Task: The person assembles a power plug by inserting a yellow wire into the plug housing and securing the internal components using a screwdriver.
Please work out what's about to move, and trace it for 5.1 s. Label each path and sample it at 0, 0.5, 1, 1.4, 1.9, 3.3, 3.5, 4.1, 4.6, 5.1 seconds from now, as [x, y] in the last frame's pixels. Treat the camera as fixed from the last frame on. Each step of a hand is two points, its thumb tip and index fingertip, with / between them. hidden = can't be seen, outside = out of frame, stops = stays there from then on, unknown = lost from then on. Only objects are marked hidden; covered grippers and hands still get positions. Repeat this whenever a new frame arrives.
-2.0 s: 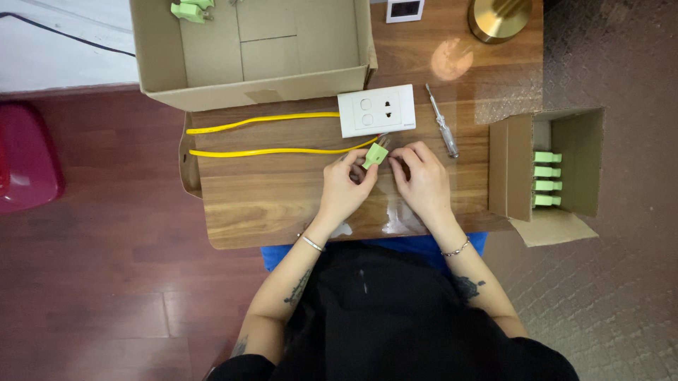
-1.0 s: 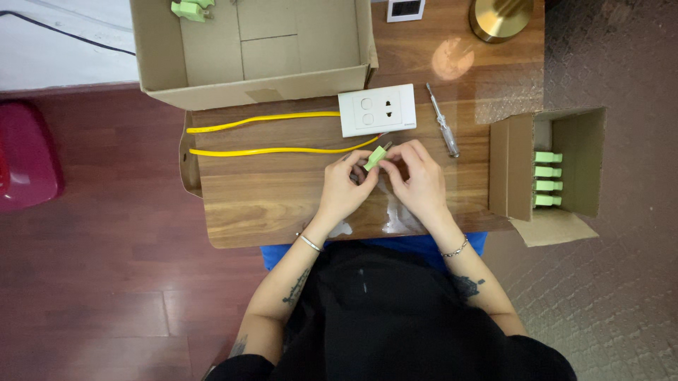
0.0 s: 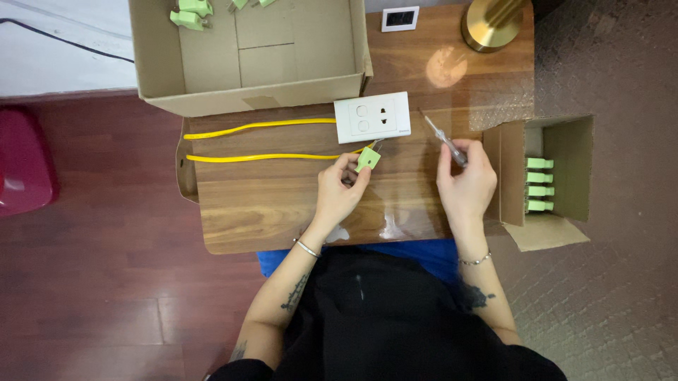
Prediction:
clear-handled tester screwdriver: [444, 139] [412, 186] [407, 185] stops
right hand: [446, 149]/[454, 147] [418, 193]/[420, 188] [412, 189]/[413, 186] [413, 190]/[415, 184] [415, 186]/[418, 174] [412, 187]/[416, 170] [413, 184]/[416, 170] [411, 186]/[415, 171] stops

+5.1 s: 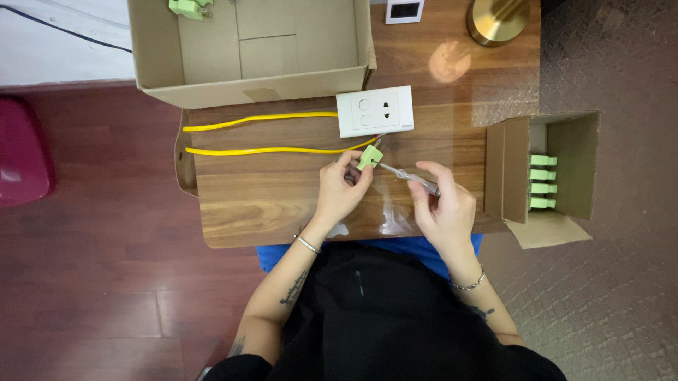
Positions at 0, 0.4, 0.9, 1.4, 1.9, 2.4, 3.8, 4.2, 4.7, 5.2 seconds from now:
clear-handled tester screwdriver: [408, 177] [407, 176] [408, 177] [406, 177] [405, 178] [404, 178] [401, 179] [405, 179] [440, 139] [427, 131]
right hand: [412, 184]/[419, 167] [413, 183]/[418, 178] [413, 185]/[418, 179] [411, 181]/[418, 181] [411, 185]/[415, 182] [410, 185]/[414, 180] [406, 186]/[414, 186] [411, 183]/[420, 183] [439, 159]/[451, 163] [426, 145]/[437, 144]

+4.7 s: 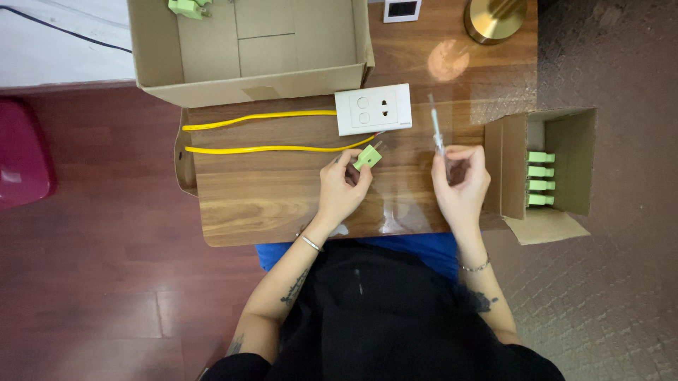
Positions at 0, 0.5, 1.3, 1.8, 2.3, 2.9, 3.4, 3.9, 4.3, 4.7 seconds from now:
green two-pin plug: [368, 158] [371, 158] [573, 156] hidden hidden hidden hidden hidden hidden hidden
clear-handled tester screwdriver: [438, 135] [425, 129] [420, 127] [426, 130] [426, 129] [424, 129] [429, 126] [427, 127] stops
green two-pin plug: hidden outside outside outside outside outside outside outside outside [368, 117]
left hand: [365, 167]/[364, 157] [368, 169]/[367, 156] [566, 164]/[574, 143] [536, 146]/[543, 150] [534, 148]/[535, 151] [545, 155]/[555, 154] [323, 1]/outside outside outside [363, 135]/[346, 123]
right hand: [437, 156]/[449, 160] [424, 142]/[435, 141] [416, 149]/[432, 131] [420, 145]/[431, 130] [421, 143]/[431, 128] [421, 143]/[429, 128] [429, 141]/[433, 127] [426, 140]/[431, 128] stops

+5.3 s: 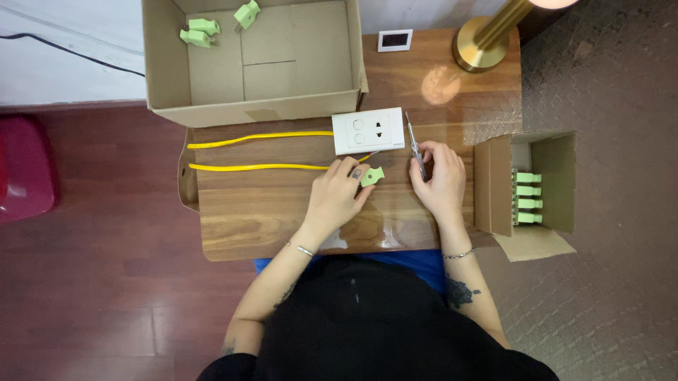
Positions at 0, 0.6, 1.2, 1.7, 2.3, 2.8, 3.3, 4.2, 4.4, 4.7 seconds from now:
clear-handled tester screwdriver: [416, 149] [416, 150] [415, 149] [415, 149] [433, 158] [398, 170] [387, 166] [380, 176] stops
left hand: [371, 190]/[367, 170] [365, 191]/[375, 186] [367, 190]/[371, 174] stops
right hand: [413, 162]/[420, 148] [413, 162]/[420, 148] [413, 161]/[419, 147] [415, 162]/[425, 157] [432, 160]/[440, 160] [385, 170]/[396, 162] [374, 167]/[382, 160] [369, 179]/[371, 174] [375, 179]/[367, 181] [383, 174]/[367, 174]

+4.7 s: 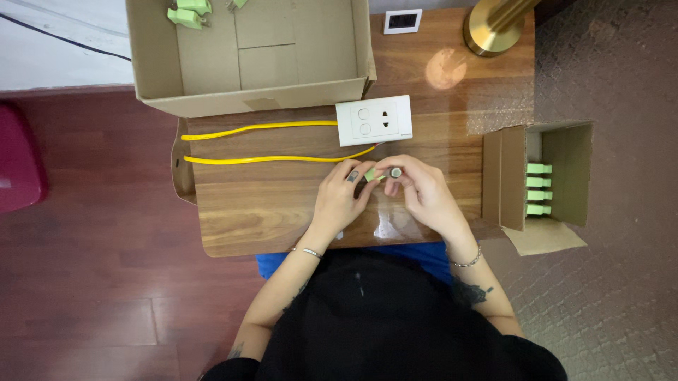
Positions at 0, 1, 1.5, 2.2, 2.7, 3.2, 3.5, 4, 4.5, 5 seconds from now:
right hand: [395, 169]/[378, 169] [376, 183]/[387, 167] [393, 173]/[376, 158] [400, 169]/[378, 159] [379, 182]/[381, 169] [375, 190]/[377, 161] [376, 183]/[383, 171] [382, 179]/[379, 148] [379, 179]/[379, 168] [379, 178]/[375, 156]

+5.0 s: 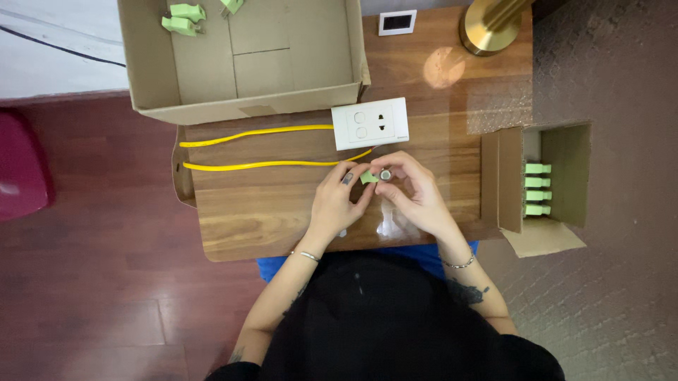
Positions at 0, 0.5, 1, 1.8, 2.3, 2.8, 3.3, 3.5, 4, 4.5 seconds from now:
clear-handled tester screwdriver: [383, 175] [391, 172] [451, 149] [443, 128] stops
right hand: [376, 184]/[371, 161] [382, 175]/[384, 163] [449, 150]/[459, 150] [439, 149]/[444, 144] [400, 164]/[395, 161] [404, 160]/[399, 157] [387, 180]/[387, 170] [381, 191]/[383, 173] stops

